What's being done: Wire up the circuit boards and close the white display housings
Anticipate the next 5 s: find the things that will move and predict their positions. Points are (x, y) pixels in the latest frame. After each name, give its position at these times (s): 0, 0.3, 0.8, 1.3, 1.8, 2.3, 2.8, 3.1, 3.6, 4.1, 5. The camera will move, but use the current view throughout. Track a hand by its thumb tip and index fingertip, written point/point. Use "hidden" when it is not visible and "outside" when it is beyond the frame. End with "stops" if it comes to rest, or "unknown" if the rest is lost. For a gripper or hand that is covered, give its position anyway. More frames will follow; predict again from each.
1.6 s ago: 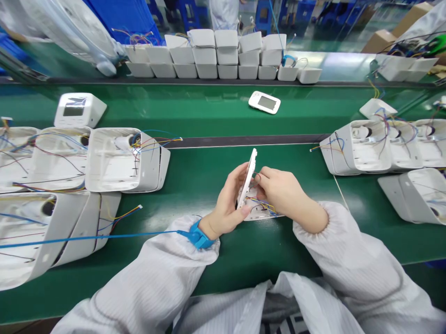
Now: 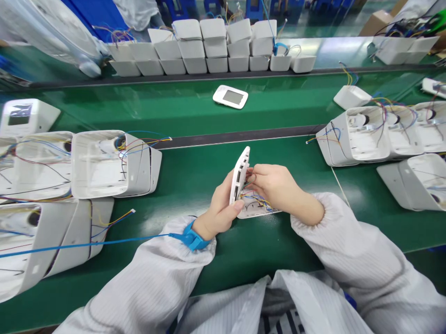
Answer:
white display panel with circuit board: (240, 177) (239, 173) (243, 176) (270, 190) (265, 202) (198, 209) (194, 213) (192, 215) (227, 199) (239, 208) (253, 197)
white base housing with wires: (258, 201) (258, 201) (258, 201) (272, 205) (266, 206) (255, 205) (250, 208) (248, 210) (250, 197) (244, 182) (249, 177)
white display panel with circuit board: (230, 96) (230, 96) (230, 96) (230, 96) (230, 96) (230, 96) (169, 101) (165, 138) (186, 146) stops
left hand: (243, 203)/(248, 168) (237, 199)/(245, 168) (245, 206)/(246, 168) (258, 214)/(262, 173) (265, 229)/(268, 181) (268, 217)/(261, 174) unknown
right hand: (247, 182)/(249, 186) (249, 180)/(248, 186) (257, 190)/(250, 193) (262, 185)/(259, 187) (260, 160)/(253, 157) (212, 138)/(211, 134) (185, 117)/(184, 114) (195, 139)/(181, 133) (260, 166)/(262, 154) (259, 176)/(256, 159) (258, 172)/(256, 165)

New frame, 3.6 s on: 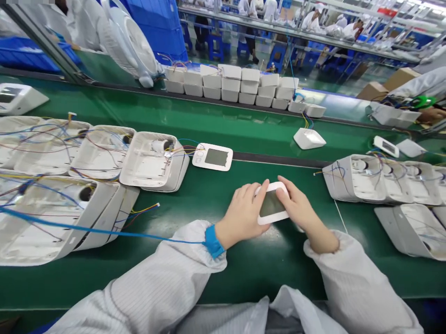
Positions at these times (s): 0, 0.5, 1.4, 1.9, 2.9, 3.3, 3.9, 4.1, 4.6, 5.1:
white display panel with circuit board: (272, 203) (285, 209) (286, 206) (277, 189) (289, 180) (267, 126) stops
white base housing with wires: (275, 209) (282, 195) (286, 191) (287, 175) (285, 183) (296, 134) stops
white base housing with wires: (309, 138) (309, 138) (309, 138) (309, 138) (309, 138) (309, 138) (254, 138) (260, 179) (278, 209) (272, 212)
left hand: (273, 222)/(270, 185) (265, 201)/(267, 192) (261, 196)/(264, 190) (255, 190)/(248, 170) (263, 197)/(256, 175) (266, 201)/(266, 191) (260, 196)/(263, 195) (230, 176)/(233, 170) (260, 200)/(267, 197) (259, 198)/(266, 200)
right hand: (276, 186)/(277, 177) (278, 195)/(274, 180) (276, 191)/(272, 186) (270, 201)/(274, 188) (292, 179)/(288, 183) (299, 149)/(297, 148) (259, 147)/(260, 145) (278, 186)/(277, 186) (291, 164)/(287, 164) (304, 139)/(311, 139)

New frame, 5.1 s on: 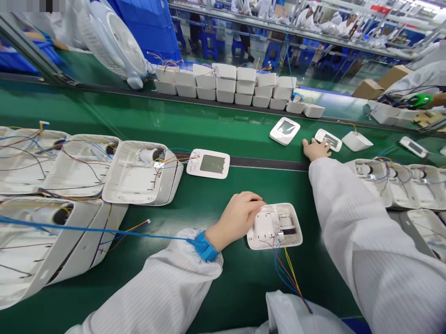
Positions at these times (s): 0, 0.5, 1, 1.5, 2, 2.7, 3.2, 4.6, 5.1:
white display panel with circuit board: (328, 140) (319, 140) (299, 132) (268, 218) (267, 217) (265, 213) (268, 213) (268, 215) (273, 219)
left hand: (259, 207)/(267, 208) (261, 206)/(267, 209) (262, 203)/(264, 199) (261, 215)/(271, 196) (257, 208)/(265, 194) (263, 221)/(267, 200) (265, 219)/(267, 201) (269, 229)/(274, 210) (268, 231)/(272, 213)
right hand: (304, 140)/(311, 139) (302, 143)/(314, 130) (312, 131)/(309, 138) (303, 250)/(293, 233) (285, 210)/(284, 219) (275, 200)/(273, 204) (279, 201)/(276, 207) (273, 208)/(272, 217) (272, 211)/(279, 195)

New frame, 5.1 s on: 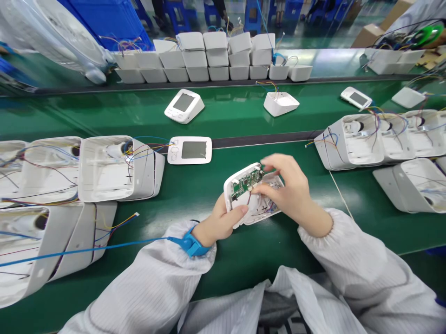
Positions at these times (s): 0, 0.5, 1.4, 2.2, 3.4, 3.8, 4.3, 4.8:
white display panel with circuit board: (244, 192) (246, 195) (238, 181) (231, 181) (237, 180) (241, 182) (263, 194) (262, 194)
left hand: (249, 205)/(255, 188) (250, 205)/(258, 195) (252, 208)/(236, 162) (240, 210)/(239, 170) (244, 207)/(244, 170) (250, 211)/(246, 170) (261, 215)/(264, 176) (262, 213)/(259, 177)
right hand: (251, 185)/(257, 169) (252, 186)/(253, 169) (257, 185)/(258, 188) (246, 183)/(243, 185) (251, 216)/(253, 207) (255, 194)/(251, 198) (262, 187)/(256, 184) (251, 168)/(251, 158)

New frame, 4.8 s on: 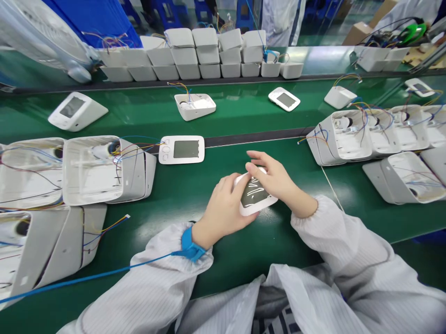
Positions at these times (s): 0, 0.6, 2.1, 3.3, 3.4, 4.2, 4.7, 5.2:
white base housing with wires: (258, 198) (244, 183) (232, 179) (163, 112) stops
white display panel with circuit board: (255, 191) (246, 198) (234, 191) (160, 106) stops
white base housing with wires: (194, 106) (194, 106) (194, 106) (134, 115) (128, 111) (241, 199) (248, 198) (249, 197)
white base housing with wires: (339, 96) (339, 96) (339, 96) (339, 96) (339, 96) (279, 99) (278, 126) outside
left hand: (256, 210)/(251, 174) (240, 186)/(246, 177) (241, 186)/(229, 169) (226, 175)/(225, 180) (206, 162)/(211, 161) (240, 184)/(247, 175) (241, 185)/(243, 175) (240, 185)/(241, 175)
right hand: (243, 166)/(243, 156) (245, 170)/(246, 168) (243, 187)/(234, 170) (153, 125)/(154, 123) (156, 121)/(158, 120) (275, 107)/(280, 104) (275, 152)/(276, 153) outside

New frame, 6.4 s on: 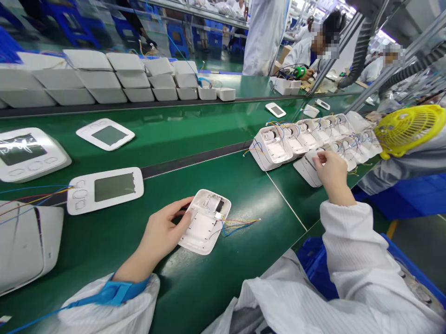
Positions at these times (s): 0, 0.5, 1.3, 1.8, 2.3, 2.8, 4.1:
white base housing with wires: (204, 221) (200, 229) (207, 233) stops
white display panel with circuit board: (105, 134) (105, 134) (159, 155) (152, 214) (161, 228) (174, 229) (162, 235)
left hand: (192, 212)/(194, 200) (193, 212)/(205, 200) (186, 207)/(191, 191) (103, 223)/(167, 192) (164, 246)/(189, 207) (188, 242)/(199, 210) (188, 244)/(201, 217)
right hand: (315, 159)/(316, 156) (172, 163)/(169, 160) (176, 155)/(177, 139) unknown

